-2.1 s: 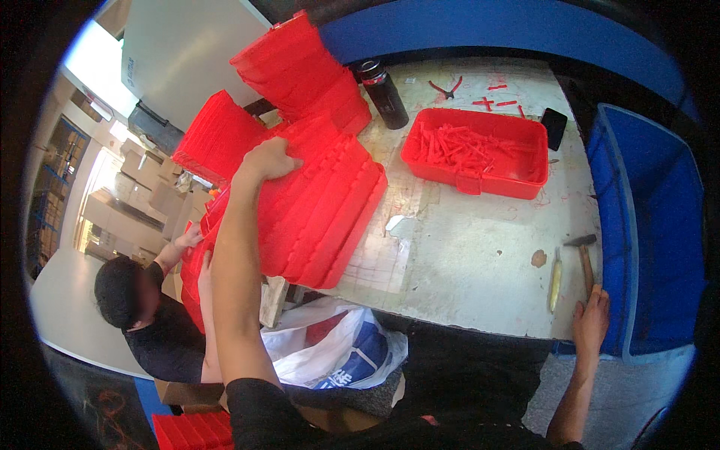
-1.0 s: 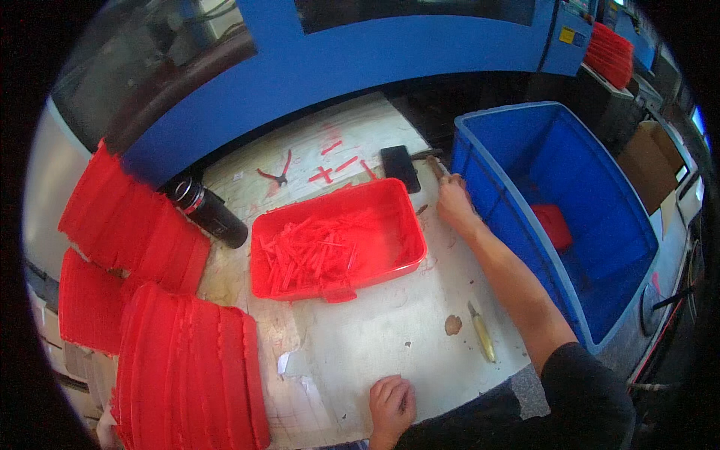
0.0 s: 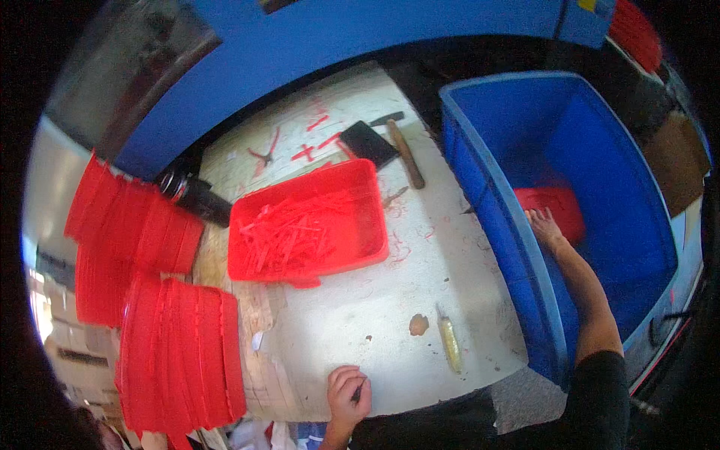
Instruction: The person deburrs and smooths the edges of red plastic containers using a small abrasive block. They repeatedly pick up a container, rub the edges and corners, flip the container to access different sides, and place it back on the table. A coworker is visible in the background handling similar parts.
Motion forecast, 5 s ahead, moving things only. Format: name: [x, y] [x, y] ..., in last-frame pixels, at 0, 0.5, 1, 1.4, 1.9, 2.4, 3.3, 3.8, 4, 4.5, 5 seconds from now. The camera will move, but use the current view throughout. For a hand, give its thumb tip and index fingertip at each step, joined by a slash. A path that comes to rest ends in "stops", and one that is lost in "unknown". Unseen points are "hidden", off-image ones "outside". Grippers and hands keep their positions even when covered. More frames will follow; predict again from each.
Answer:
red plastic toolbox lid: [548, 214] [305, 345] [329, 373] [345, 403] [352, 372] [360, 367] [342, 385] [368, 370] [364, 371] [393, 388] [386, 395]
small red plastic stick: hidden hidden hidden hidden hidden [333, 194] [383, 414] [513, 360] [499, 346] [390, 342] [385, 333]
left hand: [366, 381]/[363, 381] [247, 408]/[271, 378] [253, 425]/[259, 407] outside [350, 416]/[335, 400] [368, 443]/[364, 428] [359, 387]/[371, 389] [421, 309]/[432, 293] [384, 294]/[376, 279] [350, 308]/[354, 291] [360, 316]/[355, 301]
right hand: [530, 236]/[527, 206] [434, 384]/[367, 374] [454, 344]/[457, 322] [483, 362]/[466, 334] [425, 313]/[419, 303] [345, 202]/[348, 196] [398, 434]/[385, 410] [528, 350]/[503, 354] [500, 355]/[483, 350] [401, 347]/[401, 338] [395, 323]/[396, 318]

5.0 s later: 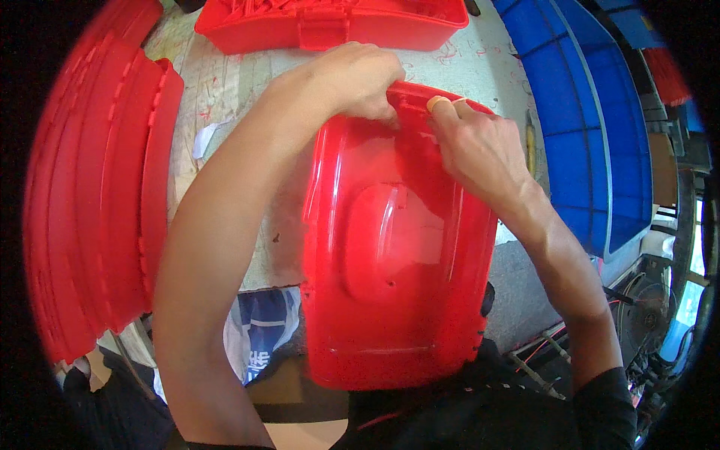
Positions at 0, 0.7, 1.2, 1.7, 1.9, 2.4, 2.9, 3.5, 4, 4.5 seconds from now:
red plastic toolbox lid: [398, 238] [400, 244] [401, 245] [400, 249] [403, 249] [417, 238] [414, 234] [395, 225] [337, 236] [365, 238]
small red plastic stick: [431, 131] [412, 121] [414, 126] [402, 121] hidden hidden hidden hidden hidden hidden
small red plastic stick: hidden hidden hidden hidden hidden hidden hidden hidden outside [438, 44]
left hand: [385, 109]/[378, 90] [384, 115]/[376, 98] [389, 120]/[376, 109] [378, 120]/[366, 111] [379, 116]/[368, 109] [376, 109]/[364, 104] [382, 116]/[369, 106] [384, 106]/[351, 102] [225, 157]/[213, 155] [437, 58]/[417, 23]
right hand: [444, 124]/[446, 116] [439, 145]/[440, 144] [425, 138]/[427, 142] [411, 124]/[400, 139] [409, 118]/[400, 137] [407, 105]/[398, 119] [410, 106]/[406, 119] [334, 5]/outside outside [453, 32]/[434, 38]

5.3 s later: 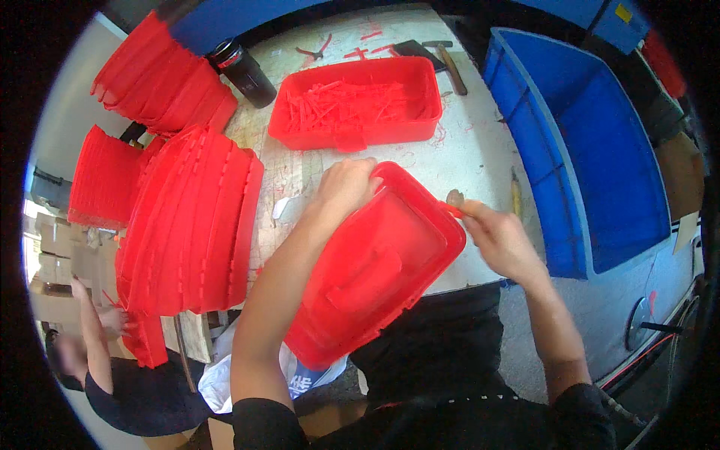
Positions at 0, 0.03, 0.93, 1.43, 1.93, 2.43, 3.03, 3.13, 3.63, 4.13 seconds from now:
red plastic toolbox lid: [362, 265] [365, 269] [378, 289] [390, 284] [394, 285] [391, 286] [396, 281] [396, 280] [392, 280] [374, 282]
small red plastic stick: [451, 210] [445, 209] [408, 202] [400, 199] [392, 196] [387, 194] hidden hidden hidden hidden
left hand: [376, 180]/[367, 172] [371, 182]/[362, 173] [396, 204]/[381, 191] [383, 197]/[370, 185] [380, 197]/[369, 192] [378, 197]/[371, 194] [375, 189]/[368, 186] [374, 188]/[368, 186] [375, 189]/[370, 183] [364, 178]/[372, 171]
right hand: [468, 223]/[467, 221] [458, 221]/[457, 217] [425, 212]/[427, 210] [412, 198]/[415, 196] [397, 206]/[401, 211] [393, 197]/[392, 208] [391, 185]/[387, 193] [392, 183]/[387, 190] [385, 186]/[382, 190] [397, 212]/[404, 169]

